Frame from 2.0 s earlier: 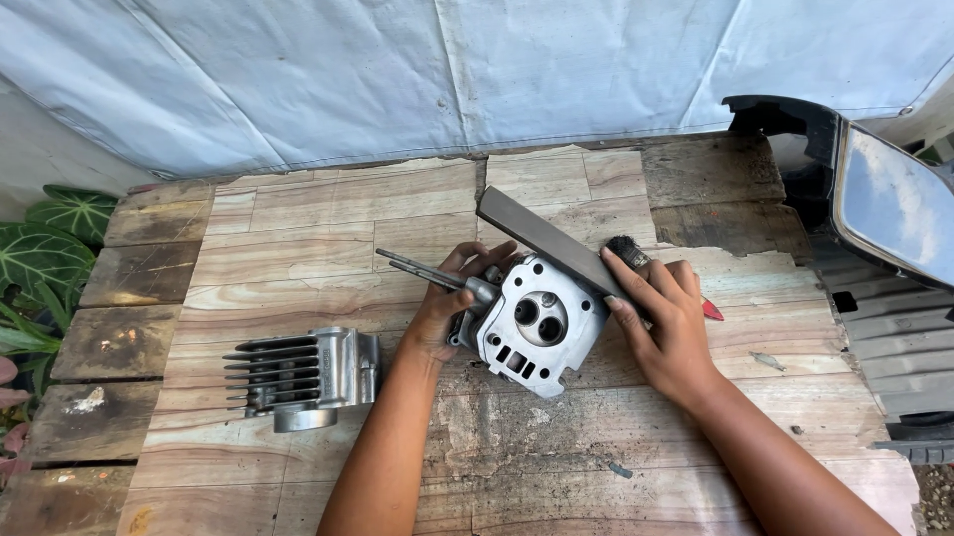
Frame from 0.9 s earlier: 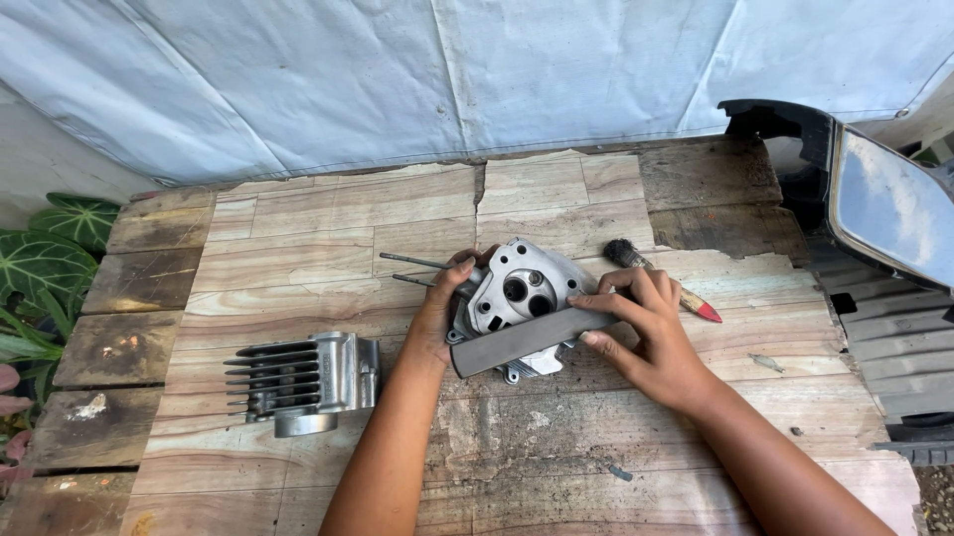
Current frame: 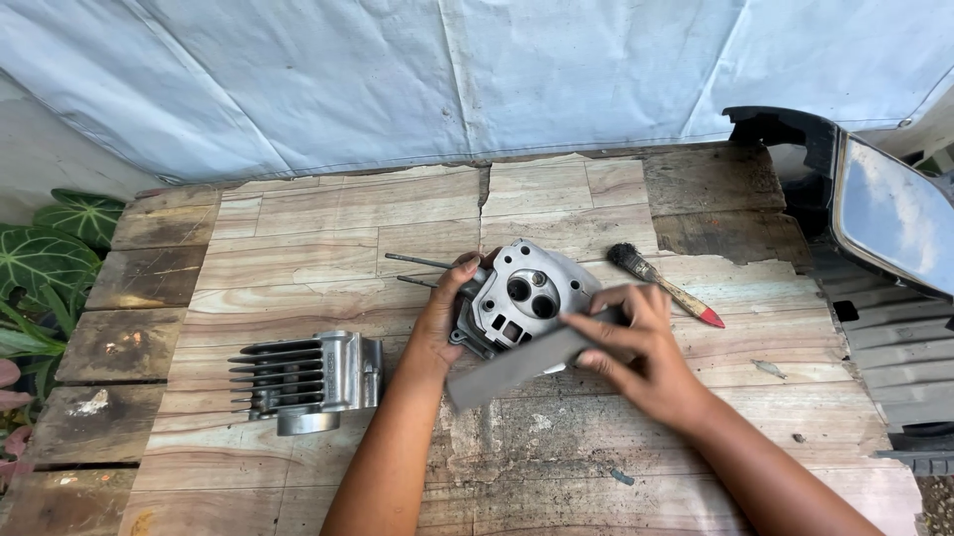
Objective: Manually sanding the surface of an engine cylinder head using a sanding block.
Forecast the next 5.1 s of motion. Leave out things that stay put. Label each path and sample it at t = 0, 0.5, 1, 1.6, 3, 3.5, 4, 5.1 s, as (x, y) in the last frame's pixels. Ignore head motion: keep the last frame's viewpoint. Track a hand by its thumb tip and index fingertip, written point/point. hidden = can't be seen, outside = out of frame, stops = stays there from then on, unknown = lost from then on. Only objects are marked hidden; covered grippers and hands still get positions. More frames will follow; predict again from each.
long grey sanding block: (537, 356) (534, 360) (514, 426) (522, 406) (554, 357) (671, 236) (672, 247) (652, 269)
right hand: (575, 355)/(565, 320) (577, 361)/(566, 326) (554, 409)/(540, 378) (555, 392)/(545, 361) (575, 366)/(579, 321) (690, 275)/(633, 248) (659, 277)/(639, 261) (640, 275)/(628, 255)

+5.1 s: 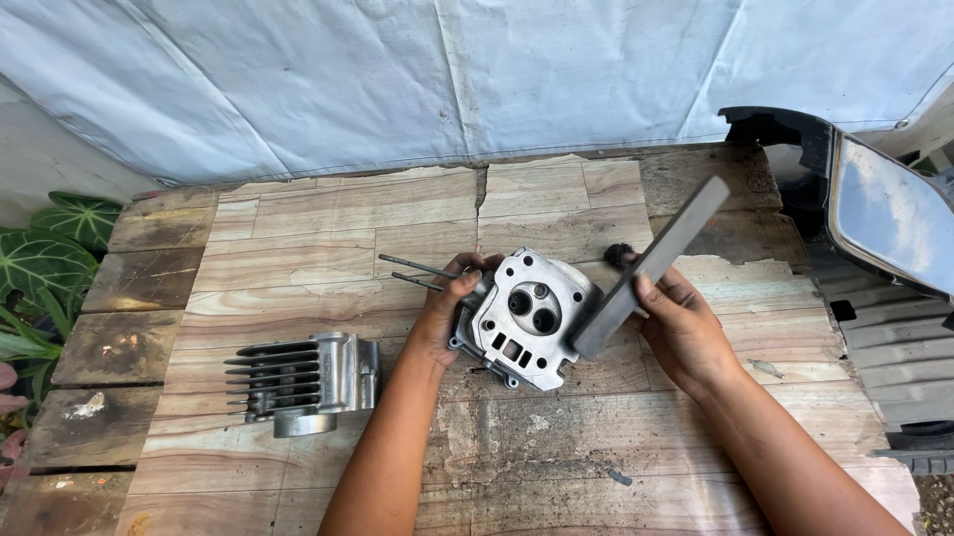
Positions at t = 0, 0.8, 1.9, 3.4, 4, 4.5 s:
long grey sanding block: (650, 268) (652, 270) (601, 296) (603, 298) (605, 298) (596, 307)
right hand: (638, 274)/(626, 254) (628, 283)/(634, 243) (580, 324)/(601, 256) (566, 361)/(616, 256) (565, 360)/(617, 259) (554, 368)/(608, 261)

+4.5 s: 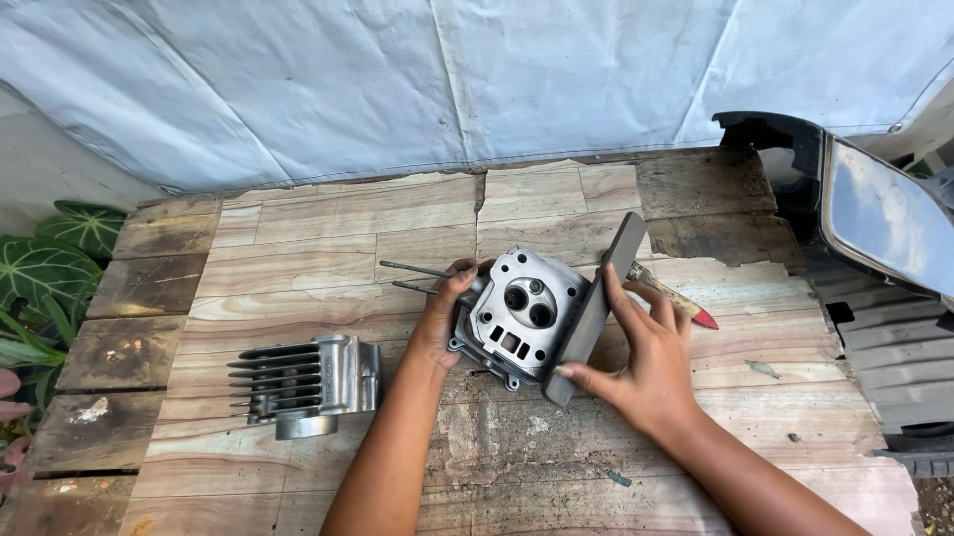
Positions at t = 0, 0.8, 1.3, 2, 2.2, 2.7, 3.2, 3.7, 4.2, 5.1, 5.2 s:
long grey sanding block: (595, 310) (605, 297) (604, 298) (613, 286) (618, 275) (622, 272) (613, 280) (648, 277) (622, 281) (592, 270) (593, 282)
right hand: (553, 369)/(607, 264) (568, 350)/(617, 258) (566, 347)/(614, 253) (576, 344)/(624, 252) (573, 339)/(629, 233) (582, 335)/(636, 239) (577, 355)/(622, 245) (666, 273)/(667, 240) (628, 283)/(655, 240) (615, 295)/(603, 270) (613, 309)/(601, 259)

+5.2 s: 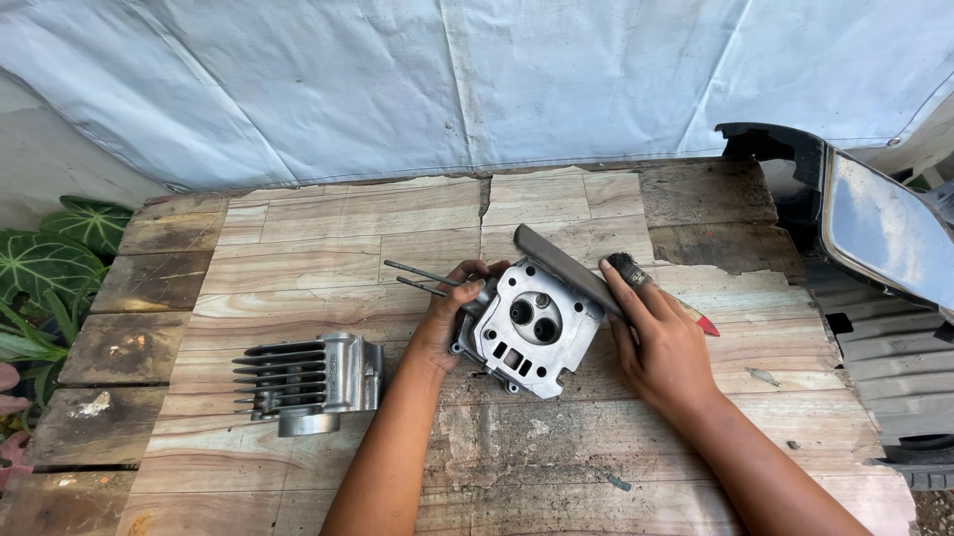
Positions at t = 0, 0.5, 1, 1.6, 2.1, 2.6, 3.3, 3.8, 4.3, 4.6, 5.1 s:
long grey sanding block: (593, 286) (594, 281) (590, 287) (593, 279) (591, 290) (606, 279) (592, 313) (596, 303) (599, 300) (599, 300) (592, 314)
left hand: (479, 286)/(484, 274) (479, 284)/(484, 273) (483, 293)/(488, 278) (494, 305)/(496, 282) (489, 298)/(492, 280) (477, 282)/(483, 272) (473, 282)/(478, 276) (468, 271)/(477, 270) (463, 271)/(477, 271) stops
right hand: (613, 314)/(601, 264) (611, 309)/(600, 266) (606, 311)/(596, 270) (612, 312)/(603, 268) (606, 314)/(601, 278) (623, 301)/(611, 266) (600, 317)/(592, 295) (605, 310)/(599, 299) (610, 310)/(603, 288) (609, 309)/(601, 288) (597, 318)/(590, 298)

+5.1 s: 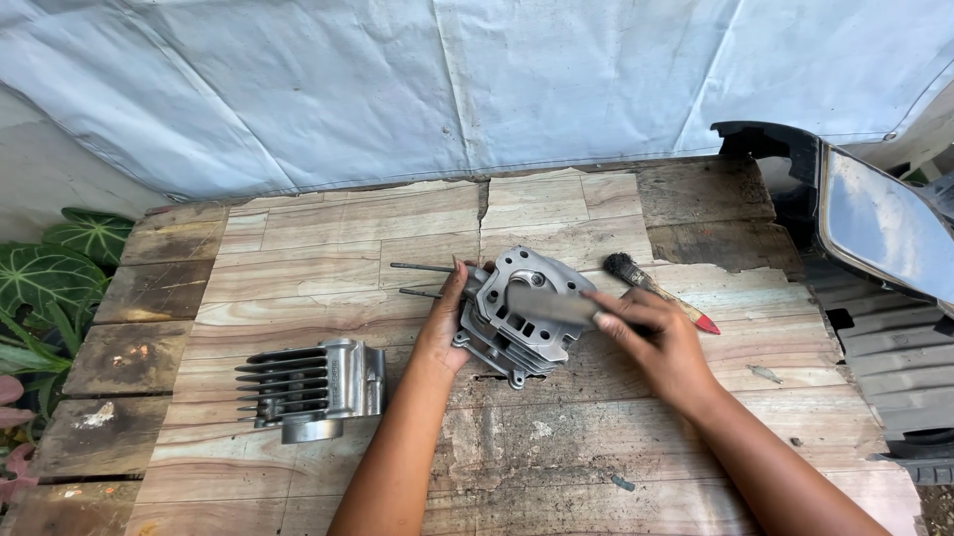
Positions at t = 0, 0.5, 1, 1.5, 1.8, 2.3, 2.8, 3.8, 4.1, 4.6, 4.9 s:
silver engine cylinder head with two studs: (525, 314) (528, 309) (528, 309) (526, 315) (526, 315) (529, 315) (528, 317) (531, 335) stops
long grey sanding block: (592, 314) (575, 349) (577, 348) (593, 315) (593, 311) (605, 287) (606, 286) (577, 332) (570, 358) (565, 378) (558, 388)
left hand: (458, 270)/(474, 273) (461, 265)/(478, 268) (457, 268)/(478, 274) (461, 267)/(483, 273) (460, 268)/(484, 274) (453, 265)/(484, 273) (462, 266)/(483, 277) (478, 289)/(477, 296) (474, 287)/(475, 296) (474, 293)/(467, 296) (472, 293)/(467, 293)
right hand: (596, 318)/(589, 298) (586, 350)/(576, 323) (585, 348)/(577, 323) (597, 317)/(592, 300) (602, 315)/(595, 296) (615, 307)/(610, 270) (617, 307)/(608, 270) (591, 337)/(574, 306) (575, 368)/(563, 336) (565, 386)/(543, 371) (559, 405)/(538, 384)

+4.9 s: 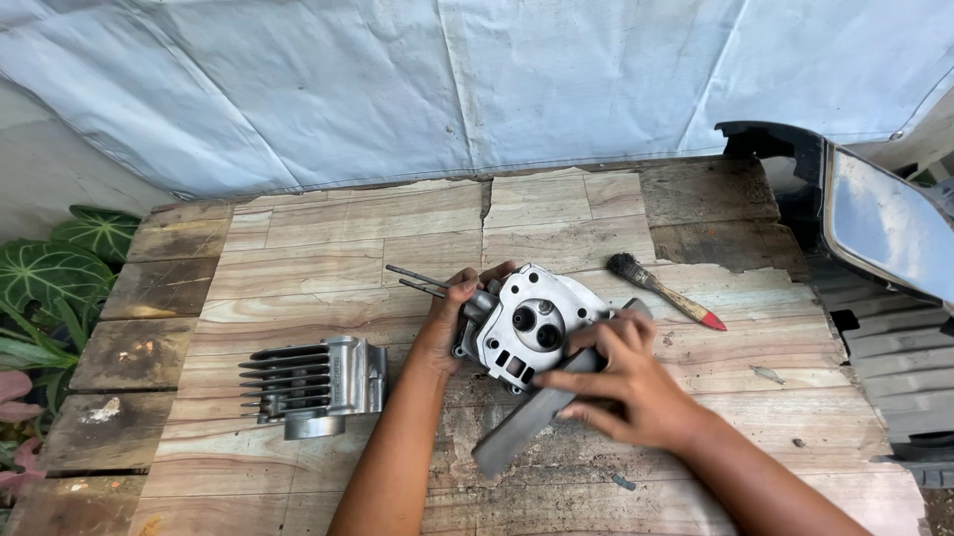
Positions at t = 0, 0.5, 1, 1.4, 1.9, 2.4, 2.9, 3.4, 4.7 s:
silver engine cylinder head with two studs: (529, 329) (531, 329) (533, 331) (530, 333) (529, 332) (527, 330) (530, 331) (531, 329) (532, 302)
long grey sanding block: (560, 387) (570, 357) (570, 369) (593, 329) (595, 356) (598, 343) (627, 298) (611, 314) (585, 338)
left hand: (475, 291)/(470, 291) (477, 289)/(473, 294) (480, 295)/(473, 300) (479, 284)/(479, 294) (477, 285)/(477, 295) (475, 281)/(476, 292) (479, 281)/(476, 292) (477, 279)/(477, 290) (476, 259)/(488, 246)
right hand: (561, 404)/(540, 382) (572, 370)/(562, 344) (567, 379)/(551, 358) (586, 347)/(580, 313) (582, 382)/(577, 347) (592, 366)/(588, 331) (611, 316)/(615, 278) (603, 328)/(604, 292) (598, 346)/(584, 328)

